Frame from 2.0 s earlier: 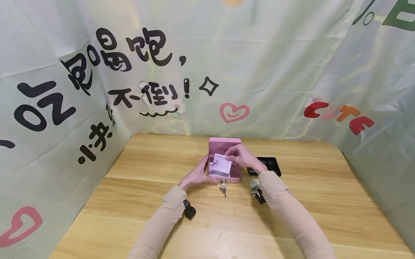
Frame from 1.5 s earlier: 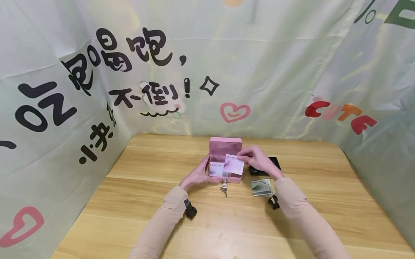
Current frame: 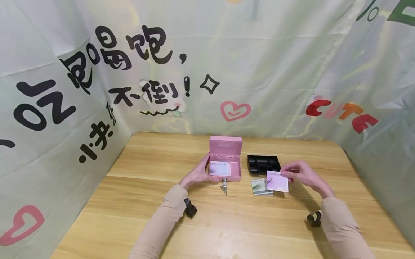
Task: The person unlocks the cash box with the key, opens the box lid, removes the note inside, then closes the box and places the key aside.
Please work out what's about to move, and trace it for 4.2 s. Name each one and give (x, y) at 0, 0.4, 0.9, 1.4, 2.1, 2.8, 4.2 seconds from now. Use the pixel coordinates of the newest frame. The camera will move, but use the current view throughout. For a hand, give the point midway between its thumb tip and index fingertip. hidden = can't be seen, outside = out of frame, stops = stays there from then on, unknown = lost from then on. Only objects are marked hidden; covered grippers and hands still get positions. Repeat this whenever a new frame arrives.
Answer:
purple folded banknote: (278, 181) (283, 184) (284, 187) (283, 188) (282, 188) (287, 189) (287, 189)
right hand: (285, 175) (291, 177) (292, 181) (291, 183) (291, 183) (286, 176) (252, 164)

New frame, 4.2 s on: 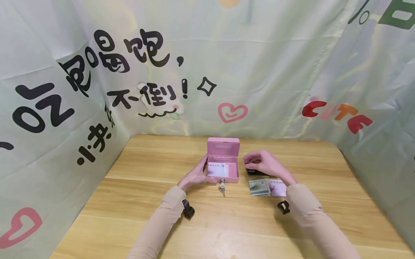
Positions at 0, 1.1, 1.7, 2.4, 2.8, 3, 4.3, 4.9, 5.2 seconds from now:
pale blue folded banknote: (216, 170) (216, 170) (216, 170) (216, 170) (217, 170) (217, 170) (218, 169) (222, 166) (224, 164)
right hand: (249, 165) (226, 164) (222, 165) (222, 166) (222, 166) (221, 164) (225, 166) (228, 159) (231, 157)

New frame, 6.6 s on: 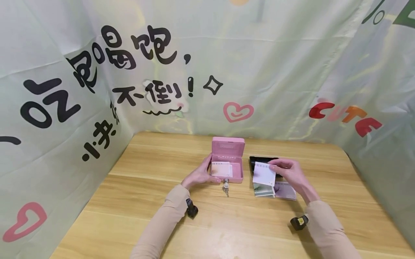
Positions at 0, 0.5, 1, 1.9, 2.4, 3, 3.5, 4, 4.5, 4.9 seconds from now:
pale blue folded banknote: (264, 174) (278, 178) (288, 183) (305, 185) (308, 188) stops
right hand: (272, 167) (285, 170) (296, 175) (312, 177) (314, 180) (312, 182) (313, 183) (313, 183) (307, 175) (295, 170)

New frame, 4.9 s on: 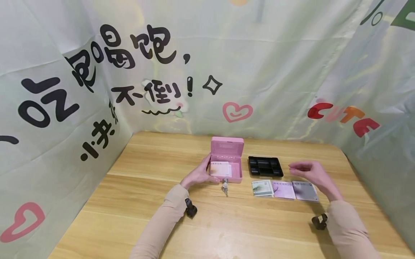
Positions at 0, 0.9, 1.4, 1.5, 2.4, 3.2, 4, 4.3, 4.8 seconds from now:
right hand: (294, 170) (261, 165) (244, 162) (240, 161) (231, 162) (230, 163) (226, 161) stops

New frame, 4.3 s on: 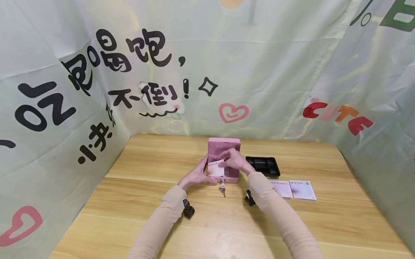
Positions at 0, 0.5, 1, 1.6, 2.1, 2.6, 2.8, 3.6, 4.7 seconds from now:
peach folded banknote: (216, 168) (218, 167) (221, 162) (229, 158) (248, 165) (266, 169) (274, 171) (296, 172) (319, 180)
right hand: (222, 163) (224, 161) (229, 157) (238, 153) (256, 159) (275, 164) (283, 166) (308, 170) (331, 175)

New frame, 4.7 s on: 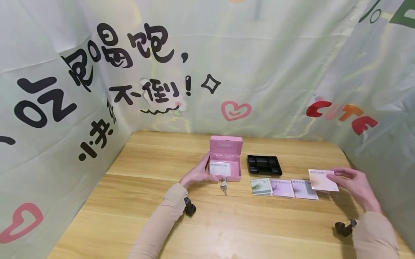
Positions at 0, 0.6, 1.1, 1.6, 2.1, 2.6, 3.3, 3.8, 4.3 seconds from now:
peach folded banknote: (323, 181) (326, 186) (329, 190) stops

